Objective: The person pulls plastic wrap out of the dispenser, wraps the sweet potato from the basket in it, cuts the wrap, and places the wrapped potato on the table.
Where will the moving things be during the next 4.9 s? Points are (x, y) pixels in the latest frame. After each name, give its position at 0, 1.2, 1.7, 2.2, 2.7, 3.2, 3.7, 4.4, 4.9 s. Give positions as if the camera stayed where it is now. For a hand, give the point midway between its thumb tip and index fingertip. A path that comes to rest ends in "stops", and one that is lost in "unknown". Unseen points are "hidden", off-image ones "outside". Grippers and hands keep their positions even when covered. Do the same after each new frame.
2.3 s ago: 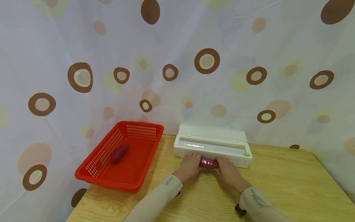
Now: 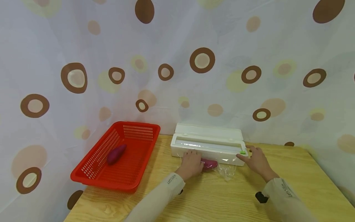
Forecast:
clear plastic wrap sheet: (219, 168) (227, 166) stops
left hand: (204, 158) (230, 151) (242, 152) stops

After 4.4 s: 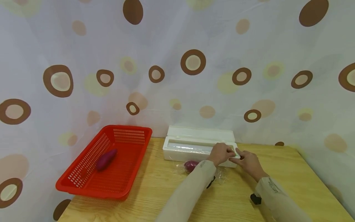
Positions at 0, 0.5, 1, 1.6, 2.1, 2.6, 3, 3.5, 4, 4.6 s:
purple sweet potato: (192, 166) (192, 166) (192, 166) (192, 166) (192, 166) (192, 166) (192, 166) (197, 172) (197, 170) (197, 167)
clear plastic wrap sheet: (220, 173) (220, 173) (220, 173) (220, 173) (220, 173) (220, 173) (220, 173) (210, 177) (209, 174) (208, 168)
left hand: (237, 154) (235, 153) (223, 152) (204, 149) (173, 146) (171, 146) (170, 147) (197, 162) (199, 165) (200, 162)
right hand: (235, 153) (235, 152) (235, 152) (235, 152) (235, 152) (235, 152) (235, 152) (235, 152) (236, 153) (223, 158)

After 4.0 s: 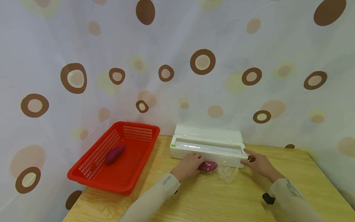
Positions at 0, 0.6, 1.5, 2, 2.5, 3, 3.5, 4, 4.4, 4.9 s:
clear plastic wrap sheet: (219, 169) (218, 165) (208, 164) (206, 165) (205, 167) (205, 167) (206, 167) (207, 165) (210, 165) (211, 162)
left hand: (206, 164) (207, 161) (207, 164) (208, 165) (207, 168) (206, 167) (206, 165) (208, 160) (207, 162) (206, 156)
right hand: (244, 153) (230, 159) (213, 166) (212, 167) (211, 166) (213, 165) (212, 166) (214, 164) (216, 163) (220, 159)

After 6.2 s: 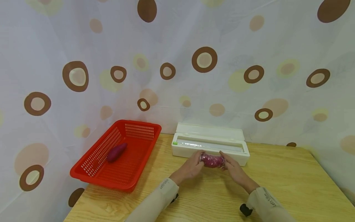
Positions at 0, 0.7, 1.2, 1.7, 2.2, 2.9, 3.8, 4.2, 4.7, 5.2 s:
purple sweet potato: (211, 160) (208, 159) (209, 161) (223, 163) (243, 166) (265, 167) (264, 163) (262, 160) stops
clear plastic wrap sheet: (213, 160) (211, 159) (213, 161) (226, 162) (247, 165) (266, 166) (266, 164) (263, 158) stops
left hand: (207, 154) (204, 152) (207, 154) (218, 163) (231, 167) (250, 170) (252, 173) (235, 167) (208, 149) (195, 141)
right hand: (225, 155) (222, 157) (222, 156) (233, 158) (249, 163) (270, 159) (267, 155) (263, 152) (243, 147) (229, 146)

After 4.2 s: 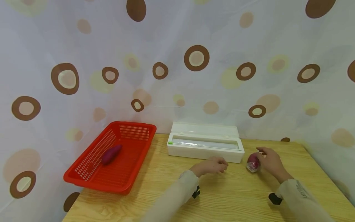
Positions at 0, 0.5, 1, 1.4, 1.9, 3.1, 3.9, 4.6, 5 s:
clear plastic wrap sheet: hidden hidden hidden (204, 145) (204, 145) (207, 143) (207, 139) (205, 138) (205, 136)
left hand: (230, 165) (203, 147) (191, 140) (190, 144) (190, 142) (191, 137) (191, 133) (188, 131) (187, 131)
right hand: (257, 148) (238, 144) (224, 144) (223, 147) (223, 146) (227, 140) (228, 134) stops

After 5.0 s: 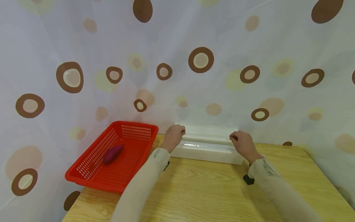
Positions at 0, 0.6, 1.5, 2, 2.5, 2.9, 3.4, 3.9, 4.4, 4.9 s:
clear plastic wrap sheet: (207, 138) (207, 135) (207, 132) (207, 129) (208, 126) (209, 126) (210, 126) (211, 136) (209, 168) (206, 178)
left hand: (189, 132) (187, 127) (184, 121) (185, 116) (185, 112) (184, 111) (184, 110) (183, 129) (179, 182) (178, 200)
right hand: (232, 137) (233, 131) (235, 122) (238, 118) (240, 115) (242, 113) (245, 113) (251, 133) (249, 182) (237, 205)

